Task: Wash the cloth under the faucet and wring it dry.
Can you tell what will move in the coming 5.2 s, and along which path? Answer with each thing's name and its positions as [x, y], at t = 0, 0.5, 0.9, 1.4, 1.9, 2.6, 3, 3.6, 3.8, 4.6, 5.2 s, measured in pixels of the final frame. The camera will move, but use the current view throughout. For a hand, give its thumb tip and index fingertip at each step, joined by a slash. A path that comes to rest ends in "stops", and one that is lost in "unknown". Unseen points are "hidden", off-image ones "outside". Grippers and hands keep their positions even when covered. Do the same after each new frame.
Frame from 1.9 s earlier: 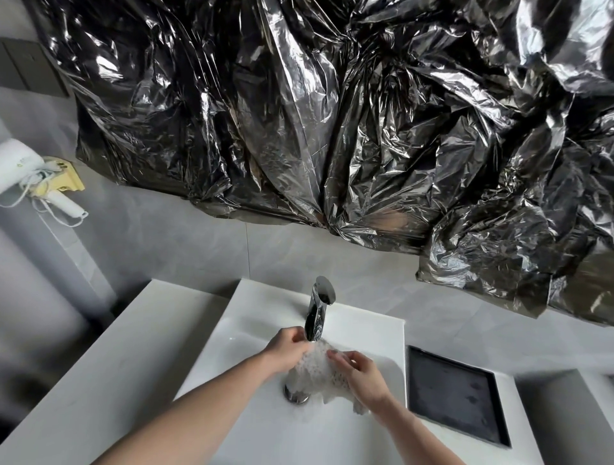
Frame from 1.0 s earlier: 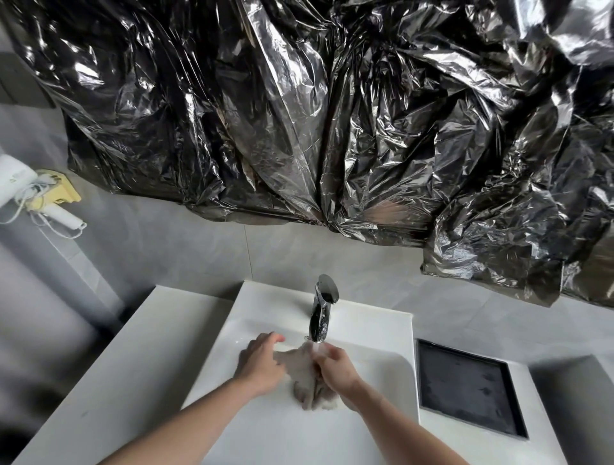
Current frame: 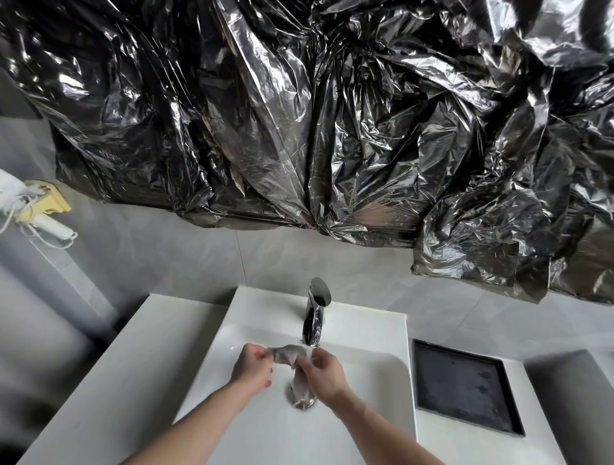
small gray cloth: [296, 364] [310, 367] [305, 367] [306, 370] [305, 365] [315, 364] [301, 374] [308, 368] [310, 362] [312, 359] [305, 362]
left hand: [274, 353]/[269, 354] [301, 356]/[306, 358] [304, 357]/[307, 370] [284, 376]/[306, 353] [295, 368]/[294, 378] [297, 372]/[302, 351] [285, 373]/[296, 372] [311, 360]/[308, 372] [308, 352]/[301, 352] [304, 347]/[309, 363] [299, 367]/[300, 377]
right hand: [300, 361]/[301, 370] [315, 351]/[325, 359] [307, 354]/[295, 373] [308, 400]/[300, 387] [309, 372]/[309, 366] [316, 365]/[324, 387] [305, 361]/[314, 382] [318, 349]/[308, 363] [319, 350]/[310, 375] [322, 354]/[319, 355] [307, 361]/[303, 375]

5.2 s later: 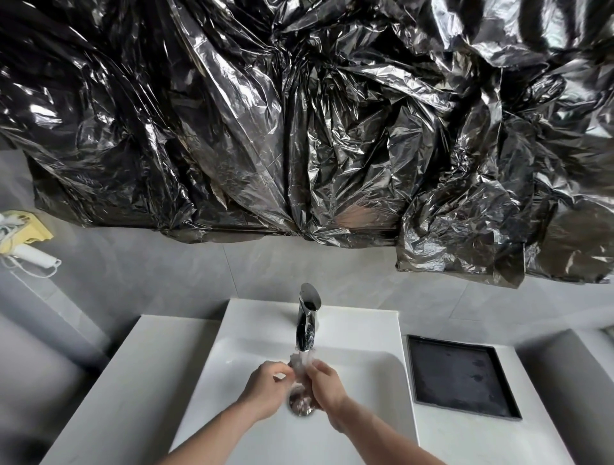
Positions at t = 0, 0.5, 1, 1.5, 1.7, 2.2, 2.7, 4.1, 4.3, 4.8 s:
small gray cloth: [300, 368] [304, 373] [303, 368] [334, 399] [344, 409] [312, 404] [310, 388] [326, 391] [323, 374] [325, 405]
left hand: [295, 373]/[297, 384] [307, 356]/[301, 370] [292, 332]/[316, 296] [294, 351]/[327, 320] [300, 409]/[343, 374] [291, 421]/[306, 388] [297, 400]/[296, 397] [319, 415]/[317, 413] [315, 392]/[316, 375] [304, 405]/[314, 398]
right hand: [303, 367]/[299, 381] [299, 392]/[297, 374] [292, 365]/[298, 386] [325, 429]/[329, 419] [340, 440]/[342, 427] [301, 453]/[315, 433] [327, 391]/[316, 388] [340, 387]/[334, 387] [346, 388]/[344, 391] outside/[332, 456]

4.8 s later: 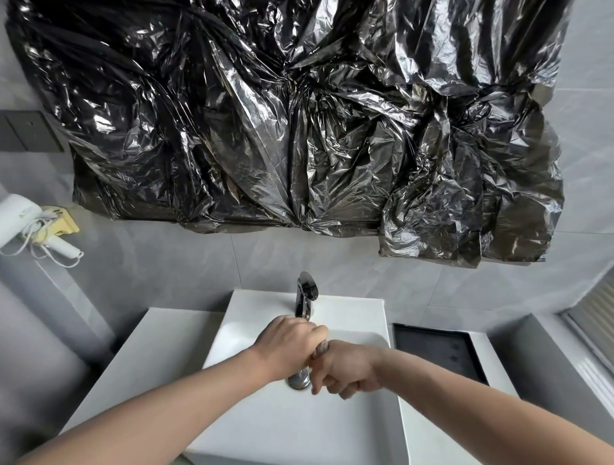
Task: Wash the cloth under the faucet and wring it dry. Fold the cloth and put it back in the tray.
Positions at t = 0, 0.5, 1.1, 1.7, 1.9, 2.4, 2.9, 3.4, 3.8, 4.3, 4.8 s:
small gray cloth: [320, 349] [329, 351] [324, 374] [323, 412] [336, 409] [330, 434] [323, 463] outside outside outside outside
left hand: [304, 355]/[312, 347] [312, 358]/[315, 359] [321, 378]/[316, 373] [311, 387]/[311, 404] [293, 389]/[307, 388] [315, 427]/[314, 434] [317, 441]/[308, 426] outside outside outside outside
right hand: [318, 392]/[326, 377] [350, 356]/[342, 366] [325, 390]/[337, 368] [335, 402]/[335, 423] [358, 395]/[357, 416] [352, 409]/[346, 421] [369, 425]/[364, 463] outside outside outside outside

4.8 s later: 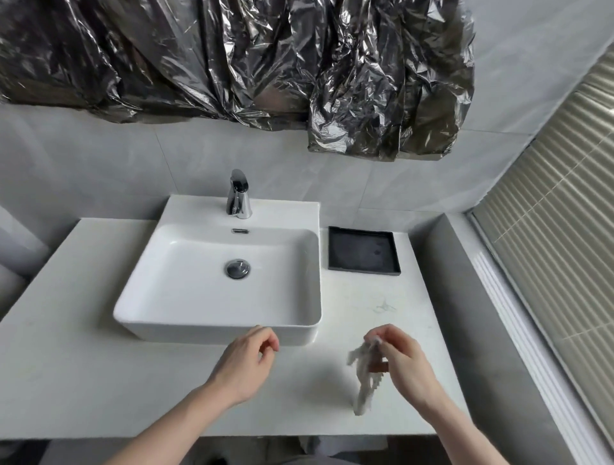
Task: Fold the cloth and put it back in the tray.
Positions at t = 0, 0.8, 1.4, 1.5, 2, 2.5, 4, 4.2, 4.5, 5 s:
small gray cloth: [366, 372] [393, 335] [404, 323] [396, 311] [366, 367] [371, 374] [341, 368] [346, 370] [346, 376] [381, 319]
left hand: [270, 349]/[275, 350] [372, 358]/[359, 350] [364, 306]/[360, 308] [355, 295]/[353, 296] [327, 403]/[354, 390] [324, 376]/[336, 371] [321, 393]/[332, 377] [314, 395]/[326, 384] [321, 390]/[331, 380] [364, 329]/[358, 312]
right hand: [384, 345]/[370, 349] [403, 312]/[406, 318] [425, 293]/[424, 297] [430, 289]/[428, 293] [415, 385]/[416, 385] [408, 371]/[410, 377] [347, 362]/[348, 358] [358, 369]/[361, 357] [357, 379]/[365, 377] [389, 307]/[384, 309]

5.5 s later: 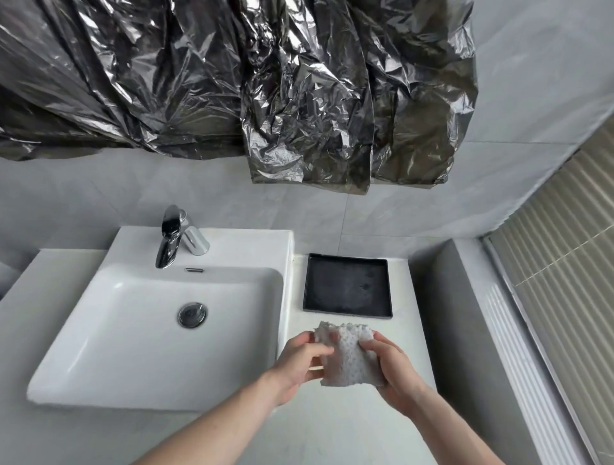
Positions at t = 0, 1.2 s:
small gray cloth: [348, 355] [348, 280]
left hand: [332, 351]/[333, 346] [316, 315]/[326, 298]
right hand: [361, 343]/[349, 338] [362, 316]/[352, 292]

